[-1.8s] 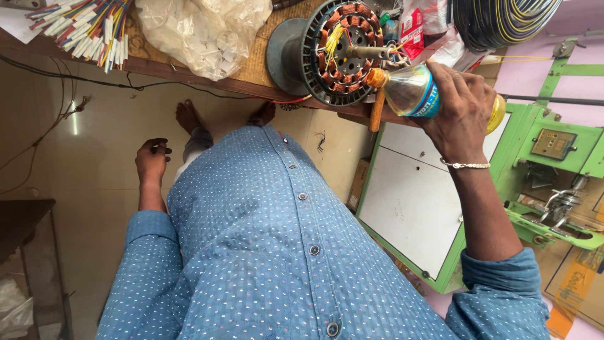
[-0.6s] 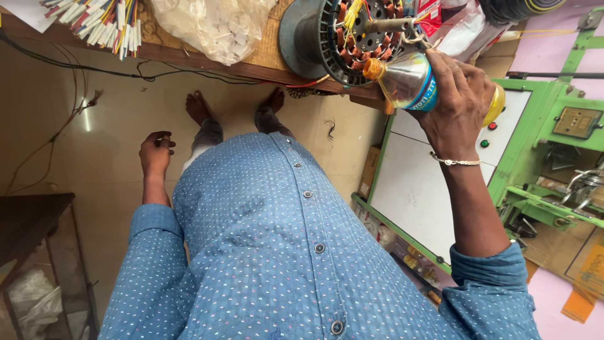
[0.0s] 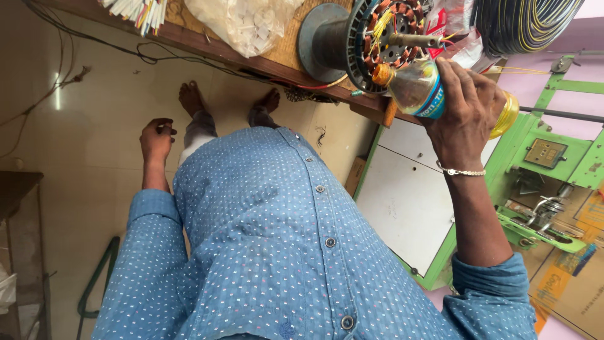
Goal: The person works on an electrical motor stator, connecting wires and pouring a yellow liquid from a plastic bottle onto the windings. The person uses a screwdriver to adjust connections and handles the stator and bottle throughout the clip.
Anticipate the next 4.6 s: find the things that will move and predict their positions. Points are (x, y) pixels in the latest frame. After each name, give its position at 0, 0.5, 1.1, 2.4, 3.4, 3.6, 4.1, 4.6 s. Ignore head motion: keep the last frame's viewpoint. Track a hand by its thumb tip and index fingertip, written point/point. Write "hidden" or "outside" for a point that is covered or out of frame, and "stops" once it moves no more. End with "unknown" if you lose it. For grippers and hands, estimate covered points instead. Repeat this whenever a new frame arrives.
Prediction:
plastic bottle of yellow liquid with blue label: (442, 94) (438, 98) (401, 124) outside outside stops
motor stator with copper windings and shaft: (394, 38) (394, 38) (394, 38) (394, 38) (471, 53) (505, 69) (491, 127) (410, 59)
left hand: (167, 124)/(170, 121) (165, 120)/(168, 117) (164, 117)/(167, 114) (249, 91)/(240, 82) (518, 47)/(501, 25) (589, 48)/(565, 39) (509, 120)/(511, 98) (105, 108)/outside
right hand: (412, 111)/(442, 64) (408, 117)/(438, 66) (386, 141)/(417, 97) outside (459, 105)/(447, 92) (537, 151)/(486, 75) (536, 168)/(487, 96) (374, 109)/(450, 7)

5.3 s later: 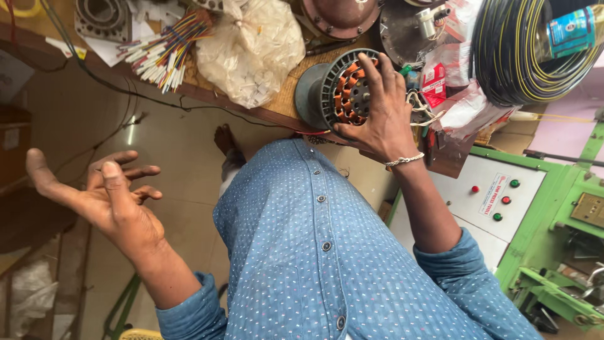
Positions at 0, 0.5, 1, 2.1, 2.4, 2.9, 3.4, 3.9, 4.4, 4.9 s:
plastic bottle of yellow liquid with blue label: (569, 35) (569, 35) (569, 35) (569, 35) (569, 35) (569, 35) outside (527, 57) (502, 30) (434, 47)
motor stator with copper windings and shaft: (359, 93) (377, 99) (380, 103) (344, 100) (343, 108) (337, 79) stops
left hand: (115, 162)/(41, 156) (332, 119)/(315, 73) (357, 121)/(348, 84) (395, 103)/(413, 91) (401, 104)/(416, 107) (417, 122)/(417, 117) (363, 139)/(380, 100) (334, 148)/(343, 136) (207, 154)/(204, 147) (207, 150)/(205, 145)
right hand: (339, 131)/(369, 55) (425, 94)/(442, 64) (437, 94)/(423, 69) (416, 89)/(400, 77) (436, 97)/(428, 85) outside outside (542, 80)/(529, 23) (476, 63)/outside (413, 78)/(462, 10)

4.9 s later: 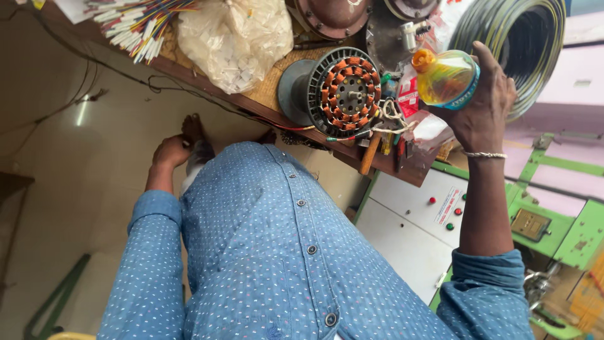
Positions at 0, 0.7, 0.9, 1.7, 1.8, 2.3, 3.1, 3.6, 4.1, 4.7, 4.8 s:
plastic bottle of yellow liquid with blue label: (450, 81) (492, 142) (495, 145) (493, 132) (490, 138) (494, 147) (476, 88) (452, 78) (456, 73) stops
grey plastic spool stand: (316, 93) (316, 93) (327, 93) (324, 92) (316, 93) (324, 75) (340, 91) stops
left hand: (193, 143)/(191, 139) (337, 150)/(344, 125) (344, 155)/(348, 134) (333, 46)/(335, 54) (324, 52)/(322, 66) (293, 85)/(300, 84) (176, 163)/(174, 161) (182, 153)/(185, 152) (179, 164)/(181, 163) (179, 156)/(181, 155) (178, 155)/(180, 154)
right hand: (421, 106)/(479, 54) (459, 154)/(525, 135) (463, 157)/(528, 142) (461, 141)/(522, 130) (457, 144)/(520, 134) (457, 151)/(530, 144) (440, 105)/(480, 58) (424, 106)/(451, 48) (427, 100)/(455, 47) (427, 100)/(457, 51) (428, 101)/(457, 52)

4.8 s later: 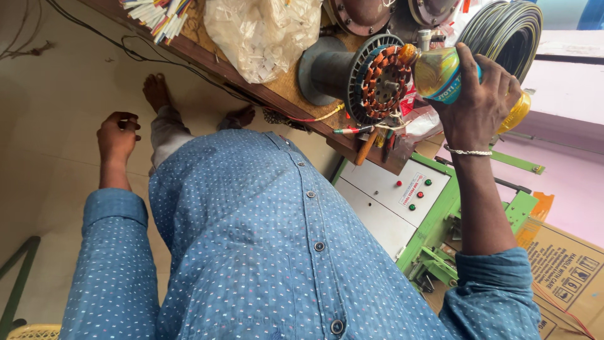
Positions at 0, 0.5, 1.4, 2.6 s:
plastic bottle of yellow liquid with blue label: (458, 79) (458, 92) (450, 118) (433, 142)
right hand: (422, 99)/(463, 55) (422, 104)/(465, 64) (417, 125)/(461, 88) (401, 154)/(439, 115)

